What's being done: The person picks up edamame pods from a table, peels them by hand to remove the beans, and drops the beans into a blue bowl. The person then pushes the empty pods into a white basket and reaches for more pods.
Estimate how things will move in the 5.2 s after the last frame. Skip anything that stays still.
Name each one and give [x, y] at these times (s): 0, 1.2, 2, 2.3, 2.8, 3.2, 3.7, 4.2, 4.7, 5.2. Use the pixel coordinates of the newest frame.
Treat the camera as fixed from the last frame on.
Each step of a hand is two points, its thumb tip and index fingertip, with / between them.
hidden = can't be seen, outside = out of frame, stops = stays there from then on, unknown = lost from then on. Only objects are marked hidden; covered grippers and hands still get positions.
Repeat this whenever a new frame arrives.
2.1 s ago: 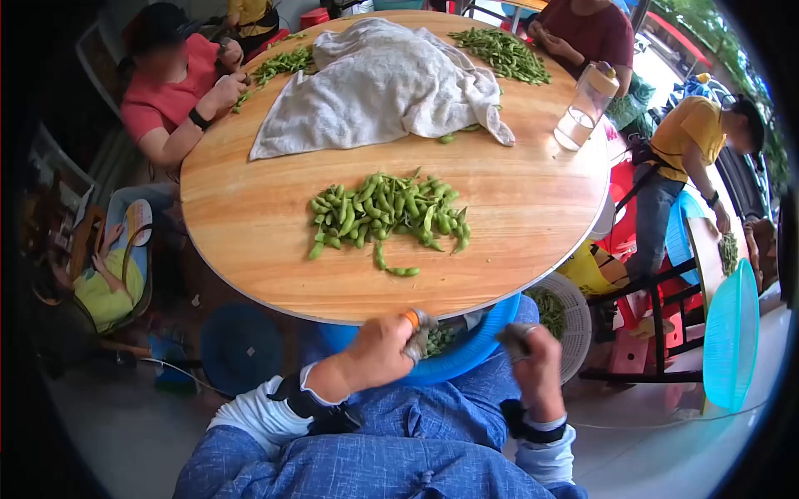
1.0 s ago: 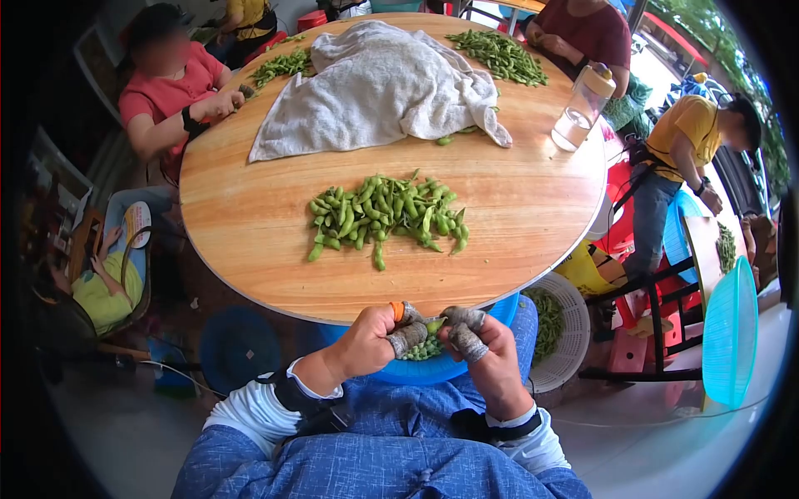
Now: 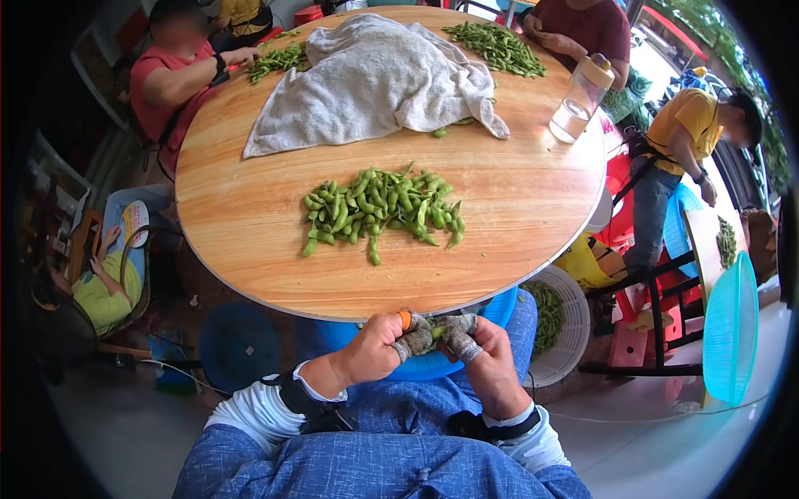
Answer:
green edamame pod: [437, 333] [431, 327] [427, 327] [419, 331] hidden hidden hidden hidden hidden hidden
green edamame pod: [373, 251] [373, 251] [373, 251] [373, 251] [371, 251] [405, 297] [420, 337] [426, 330] stops
left hand: [433, 342]/[437, 339] [426, 325]/[421, 339] [424, 337]/[426, 332] [420, 341]/[430, 333] [385, 258]/[365, 256] [396, 303]/[393, 307] [408, 339]/[403, 347] [426, 334]/[420, 339] [425, 336]/[416, 348] [425, 340]/[416, 352]
right hand: [449, 332]/[440, 328] [436, 335]/[430, 324] [434, 338]/[428, 326] [432, 339]/[428, 329] [553, 329]/[553, 320] [440, 329]/[429, 317] [437, 341]/[428, 340] [439, 337]/[430, 329] [439, 342]/[430, 339] [438, 345]/[431, 338]

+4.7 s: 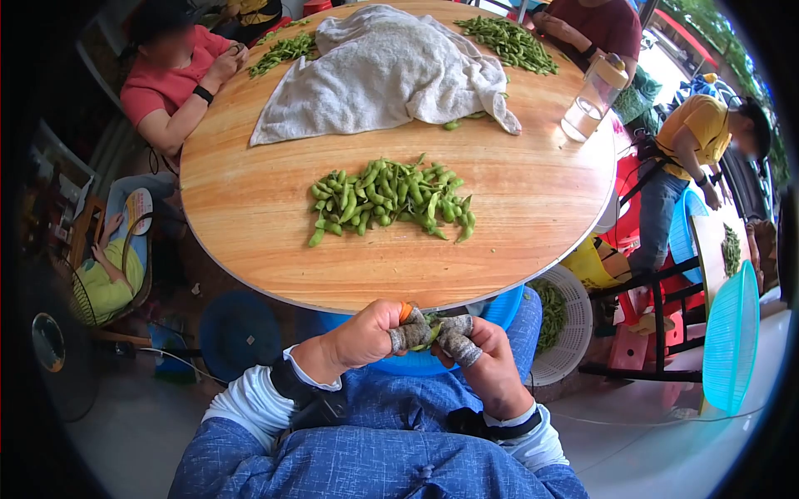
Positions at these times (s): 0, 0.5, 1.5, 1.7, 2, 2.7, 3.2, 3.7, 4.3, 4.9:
green edamame pod: [432, 333] [434, 328] [440, 331] [446, 327] [443, 326] [438, 324] [424, 327] [425, 321] [430, 316] [428, 328]
left hand: [434, 333]/[423, 345] [434, 337]/[423, 349] [427, 320]/[434, 337] [436, 338]/[446, 334] [426, 345]/[446, 329] [425, 337]/[432, 316] [412, 315]/[422, 326] [420, 310]/[429, 316] [425, 322]/[428, 322] [426, 343]/[440, 330]
right hand: [447, 339]/[438, 336] [446, 342]/[438, 334] [453, 340]/[443, 327] [463, 330]/[454, 317] [450, 334]/[444, 326] [444, 334]/[435, 318] [427, 345]/[425, 326] [441, 332]/[433, 318] [438, 326]/[434, 318] [442, 324]/[437, 316]

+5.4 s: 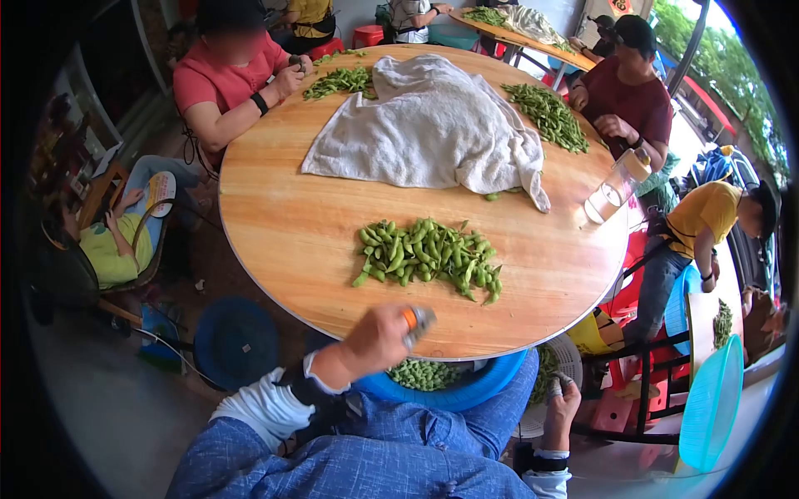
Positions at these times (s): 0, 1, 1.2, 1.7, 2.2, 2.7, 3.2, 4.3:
green edamame pod: hidden hidden hidden [435, 310] [457, 350] [459, 354] stops
left hand: [429, 331]/[430, 319] [377, 249]/[379, 246] [417, 294]/[419, 283] [433, 293]/[441, 293] [456, 350]/[461, 317] [452, 362]/[459, 327] [437, 369]/[440, 352] [447, 356]/[443, 362]
right hand: [554, 380]/[554, 374] [483, 359]/[488, 339] [459, 338]/[464, 309] [467, 338]/[469, 325] [476, 361]/[462, 354] [471, 358]/[460, 356] [473, 360]/[460, 357] [458, 370]/[454, 362]

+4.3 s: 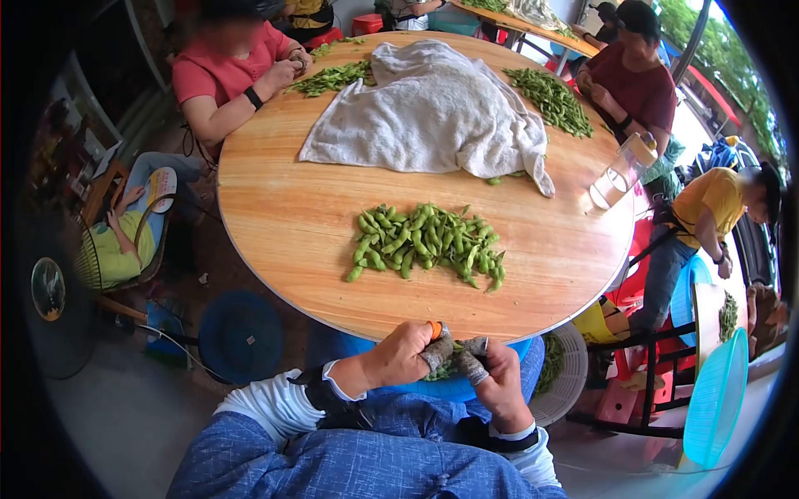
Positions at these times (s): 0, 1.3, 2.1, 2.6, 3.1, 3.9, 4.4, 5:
green edamame pod: hidden hidden [414, 277] [462, 344] [470, 347] [460, 349] stops
left hand: [449, 346]/[444, 352] [409, 250]/[416, 246] [406, 285]/[408, 253] [455, 353]/[457, 346] [446, 358]/[458, 338] [457, 363]/[458, 346] [446, 364]/[449, 349] [442, 353]/[449, 342]
right hand: [459, 360]/[455, 352] [471, 346]/[468, 329] [523, 299]/[526, 286] [472, 351]/[466, 331] [487, 351]/[472, 349] [474, 355]/[467, 345] [468, 359]/[466, 353] [463, 363]/[459, 348]

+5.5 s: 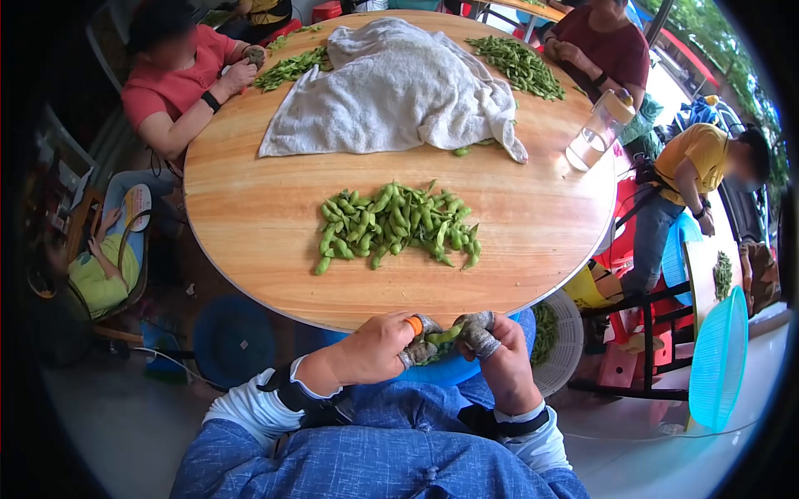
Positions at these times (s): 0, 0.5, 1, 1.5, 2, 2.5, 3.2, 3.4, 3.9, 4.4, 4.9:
green edamame pod: [444, 334] [451, 334] [447, 337] [445, 331] [437, 335] [425, 343] [417, 355] [427, 349] [409, 336] [438, 362] [437, 338]
left hand: [425, 344]/[435, 324] [411, 354]/[427, 333] [429, 335]/[436, 344] [434, 335]/[437, 336] [424, 335]/[432, 331] [421, 335]/[425, 331] [422, 341]/[428, 342] [430, 342]/[434, 339] [432, 340]/[434, 330] [438, 351]/[436, 343] [431, 340]/[436, 333]
right hand: [468, 327]/[459, 328] [450, 346]/[443, 334] [444, 352]/[438, 339] [445, 342]/[442, 333] [436, 348]/[434, 339] [428, 356]/[428, 347] [429, 366]/[428, 352] [436, 361]/[437, 349] [458, 352]/[464, 320] [451, 354]/[443, 344] [447, 341]/[446, 335]

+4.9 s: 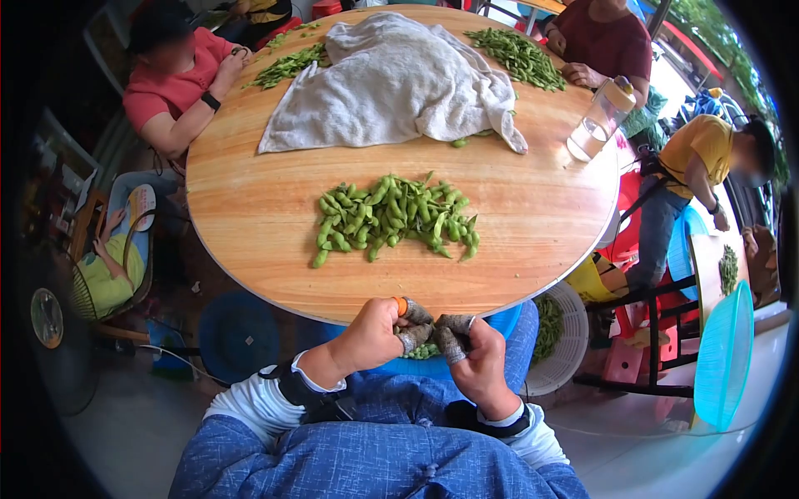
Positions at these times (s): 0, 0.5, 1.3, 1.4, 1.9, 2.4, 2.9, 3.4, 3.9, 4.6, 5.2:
green edamame pod: [433, 331] [538, 324] hidden hidden hidden hidden hidden hidden hidden hidden hidden
green edamame pod: [375, 249] [375, 249] [408, 290] [421, 309] [428, 320] [433, 317] [422, 320] [423, 331] [419, 333] hidden hidden
left hand: [427, 332]/[431, 325] [432, 364]/[428, 354] [401, 295]/[402, 296] [411, 314]/[411, 315] [419, 328]/[419, 328] [417, 333]/[417, 314] [412, 300]/[423, 321] [414, 330]/[414, 337] [416, 341]/[427, 332] [320, 242]/[311, 232] [399, 315]/[400, 299]
right hand: [443, 334]/[442, 327] [543, 324]/[544, 315] [446, 320]/[440, 306] [442, 322]/[431, 310] [442, 327]/[431, 322] [444, 322]/[435, 315] [441, 328]/[432, 316] [430, 346]/[430, 335] [437, 345]/[435, 331] [530, 326]/[533, 313] [425, 307]/[415, 290]

